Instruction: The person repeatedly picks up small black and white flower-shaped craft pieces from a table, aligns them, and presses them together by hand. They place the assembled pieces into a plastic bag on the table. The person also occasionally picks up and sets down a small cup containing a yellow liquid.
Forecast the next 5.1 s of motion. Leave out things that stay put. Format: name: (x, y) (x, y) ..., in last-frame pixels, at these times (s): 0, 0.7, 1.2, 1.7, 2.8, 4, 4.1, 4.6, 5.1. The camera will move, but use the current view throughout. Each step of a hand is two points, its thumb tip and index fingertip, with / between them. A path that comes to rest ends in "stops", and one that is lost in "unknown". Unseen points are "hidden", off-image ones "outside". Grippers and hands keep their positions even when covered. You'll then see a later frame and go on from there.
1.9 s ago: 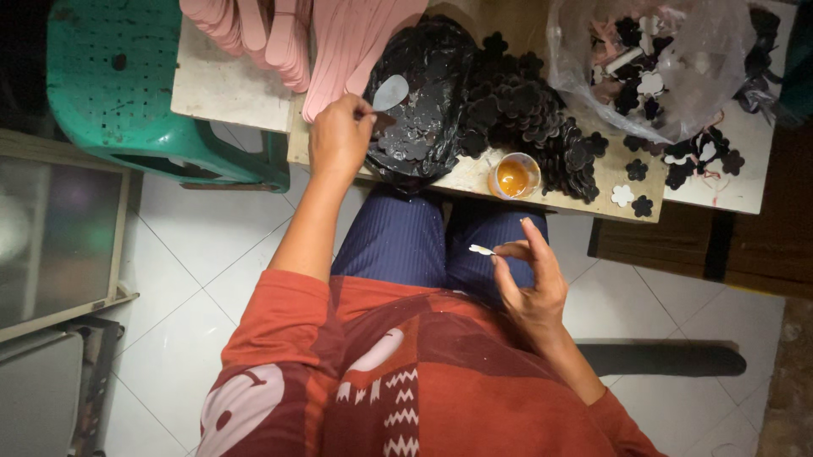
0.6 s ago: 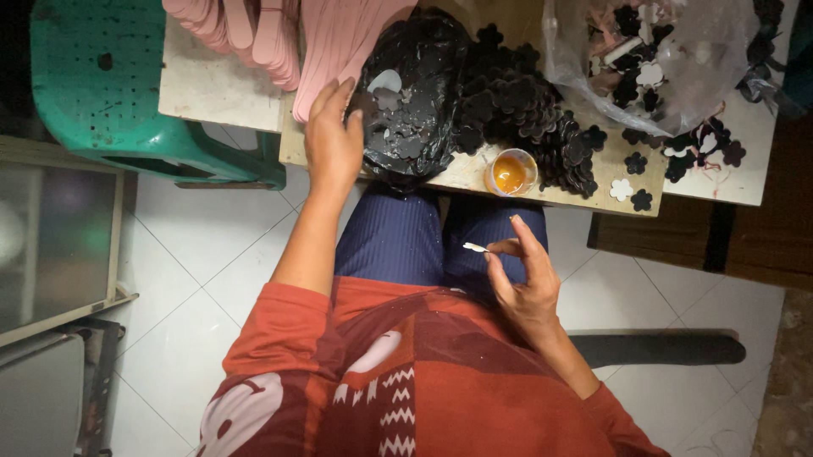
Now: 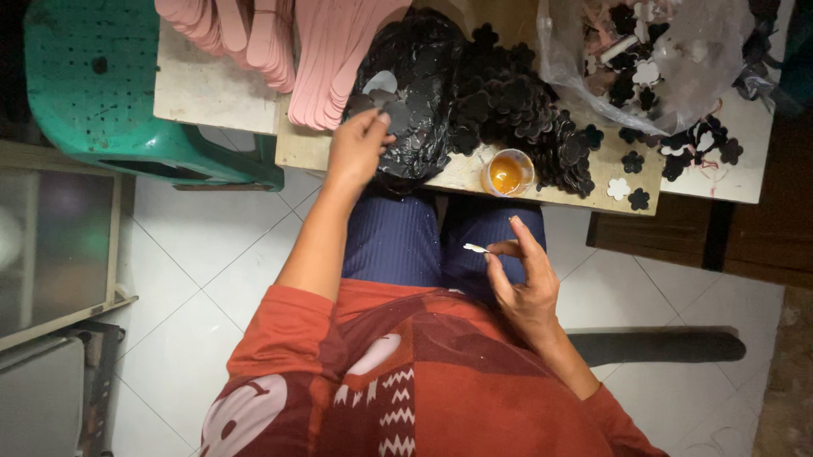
black-and-white flower piece: (475, 249) (472, 247) (473, 248) (469, 246) (471, 248) (476, 268) (474, 268) (470, 269) (463, 265)
dark brown flower piece: hidden hidden hidden hidden (382, 139) (455, 261) (454, 264) (461, 264) (462, 263)
dark brown flower piece: (395, 117) (381, 111) (379, 122) (376, 132) stops
left hand: (391, 112)/(394, 105) (367, 103)/(376, 93) (400, 117)/(391, 96) (373, 86)/(378, 74) (392, 141)/(391, 143) (446, 246)/(463, 236) stops

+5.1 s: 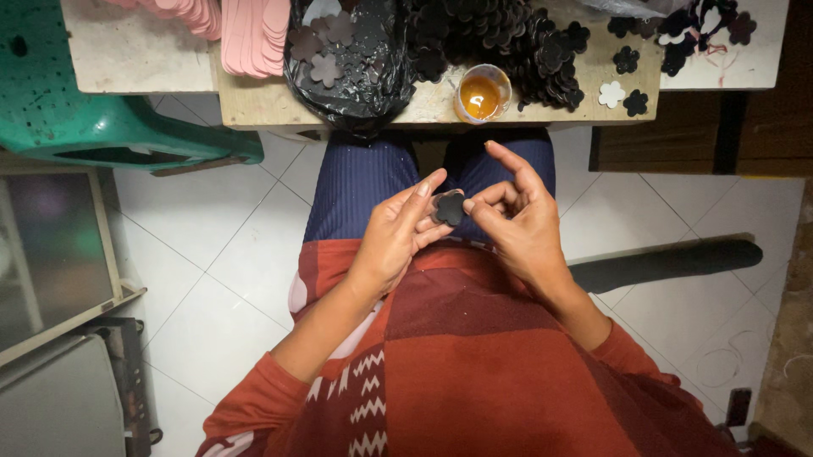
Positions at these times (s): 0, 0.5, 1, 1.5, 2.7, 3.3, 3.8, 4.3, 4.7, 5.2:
left hand: (422, 187)/(442, 174) (423, 187)/(440, 172) (438, 201)/(437, 166) (441, 203)/(425, 160) (440, 206)/(427, 166) (434, 198)/(425, 163) (435, 200)/(423, 164) (432, 207)/(421, 169) (434, 215)/(424, 183) (436, 225)/(431, 198)
right hand: (471, 207)/(490, 147) (466, 206)/(486, 146) (471, 200)/(492, 146) (462, 208)/(481, 151) (461, 206)/(480, 153) (451, 208)/(469, 150) (452, 210)/(470, 147) (459, 206)/(475, 147) (464, 207)/(488, 148) (453, 222)/(468, 164)

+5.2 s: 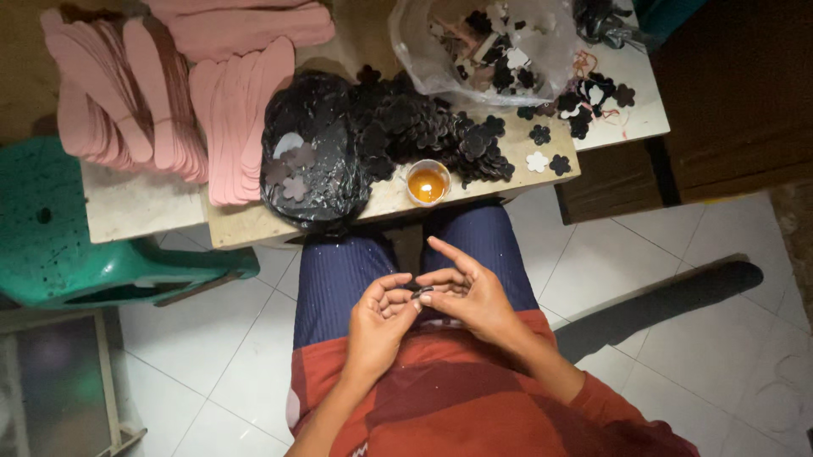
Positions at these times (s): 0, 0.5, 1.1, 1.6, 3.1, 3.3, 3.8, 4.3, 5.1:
black-and-white flower piece: (422, 292) (421, 291) (472, 144) hidden hidden hidden hidden hidden hidden
dark brown flower piece: (422, 292) (421, 291) (472, 144) hidden hidden hidden hidden hidden hidden
black-and-white flower piece: (537, 161) (537, 161) (537, 161) (532, 171) (433, 280) (432, 281) (535, 179) (537, 171) (541, 156)
left hand: (417, 302)/(409, 278) (407, 296)/(403, 275) (391, 298)/(389, 279) (403, 297)/(402, 281) (416, 281)/(408, 258) (419, 288)/(414, 266) (411, 295)/(412, 283) (432, 280)/(439, 272) (536, 82)/(514, 31)
right hand: (431, 296)/(434, 243) (438, 278)/(438, 235) (463, 145)/(498, 98) (529, 183)/(573, 136) (456, 291)/(483, 230) (438, 286)/(473, 227) (539, 179)/(590, 144) (526, 139)/(596, 98) (468, 253)/(513, 223)

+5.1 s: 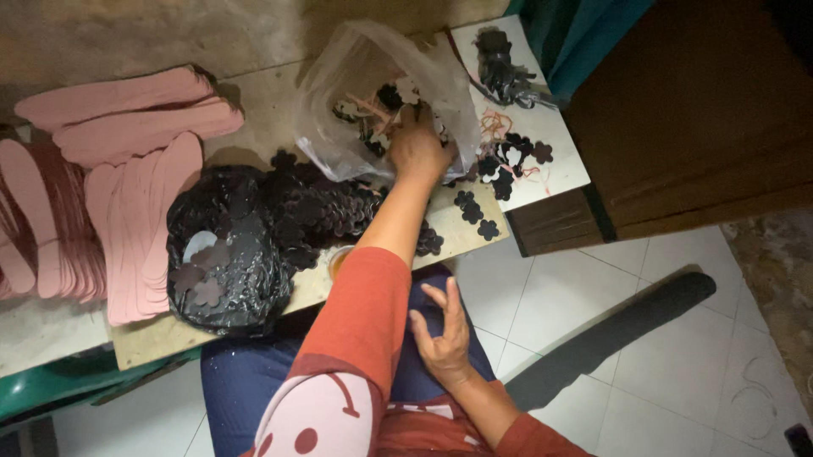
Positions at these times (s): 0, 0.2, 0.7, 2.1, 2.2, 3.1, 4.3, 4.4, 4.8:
left hand: (457, 140)/(428, 95) (435, 130)/(426, 98) (410, 108)/(390, 96) (476, 211)/(449, 168) (462, 211)/(443, 169) (422, 343)/(414, 346) (352, 357)/(345, 317) stops
right hand: (415, 315)/(453, 283) (407, 314)/(442, 279) (401, 310)/(438, 273) (499, 224)/(539, 184) (492, 229)/(532, 188) (476, 253)/(529, 211) (397, 367)/(376, 356) (391, 370)/(370, 360) (386, 372)/(360, 362)

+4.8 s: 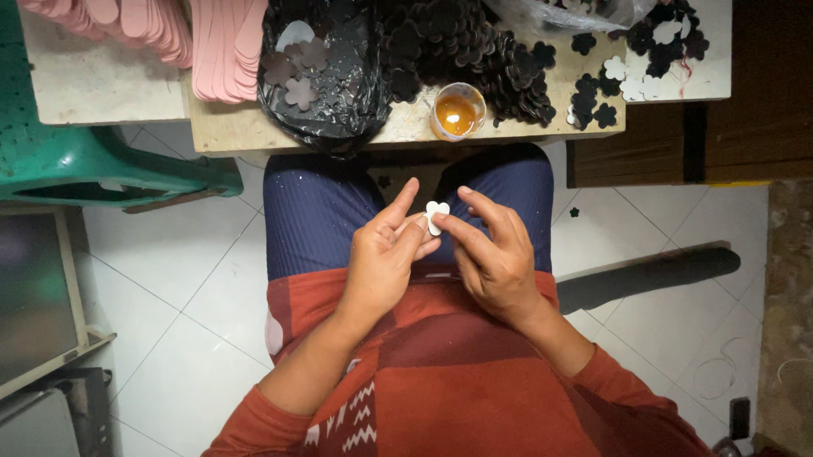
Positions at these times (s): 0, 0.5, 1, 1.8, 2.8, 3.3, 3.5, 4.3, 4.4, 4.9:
white flower piece: (437, 217) (429, 218) (423, 219) (423, 215) (445, 158) (450, 161) (451, 160) (434, 166) stops
left hand: (421, 220)/(414, 181) (415, 224)/(407, 185) (405, 220)/(397, 182) (408, 218)/(398, 182) (431, 151)/(423, 115) (437, 155)/(421, 113) (437, 154)/(422, 111) (429, 172)/(429, 119) stops
right hand: (457, 236)/(442, 216) (459, 234)/(436, 213) (541, 188)/(543, 161) (477, 236)/(455, 224) (478, 158)/(479, 122) (472, 156)/(479, 120) (472, 155)/(478, 122) (481, 147)/(471, 129) (484, 146)/(474, 127) (491, 140)/(498, 112)

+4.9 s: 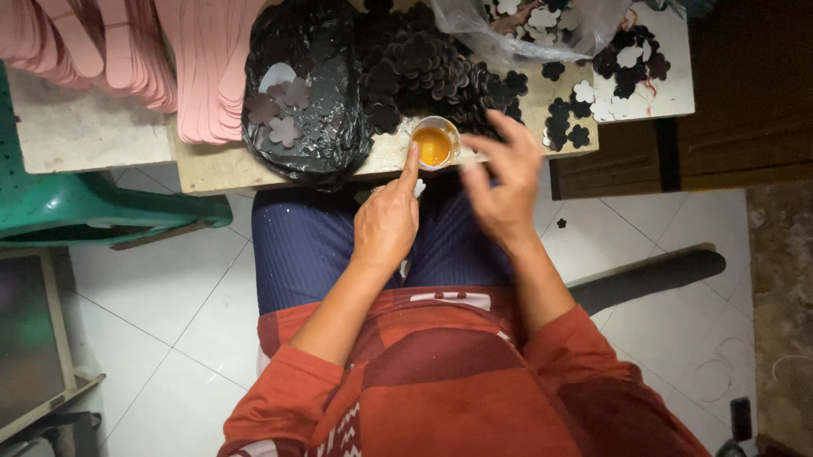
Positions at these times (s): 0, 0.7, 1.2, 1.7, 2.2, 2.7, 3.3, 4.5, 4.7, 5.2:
white flower piece: (419, 188) (401, 202) (395, 198) (419, 216) (421, 225) (422, 230) (420, 221) (402, 232) stops
dark brown flower piece: hidden hidden hidden (260, 106) (260, 106) (260, 106) (260, 106) (277, 95) (271, 93) (329, 182)
left hand: (411, 196)/(410, 143) (389, 204)/(371, 164) (384, 202)/(363, 165) (404, 220)/(381, 177) (405, 228)/(385, 185) (402, 228)/(392, 191) (350, 175)/(349, 185) (286, 87)/(282, 88) (281, 80)/(275, 77) (318, 175)/(329, 165)
right hand: (470, 164)/(475, 138) (422, 168)/(440, 143) (430, 197)/(450, 172) (459, 239)/(438, 225) (450, 242)/(426, 226) (465, 236)/(472, 200) (440, 223)/(458, 178) (421, 233)/(429, 190) stops

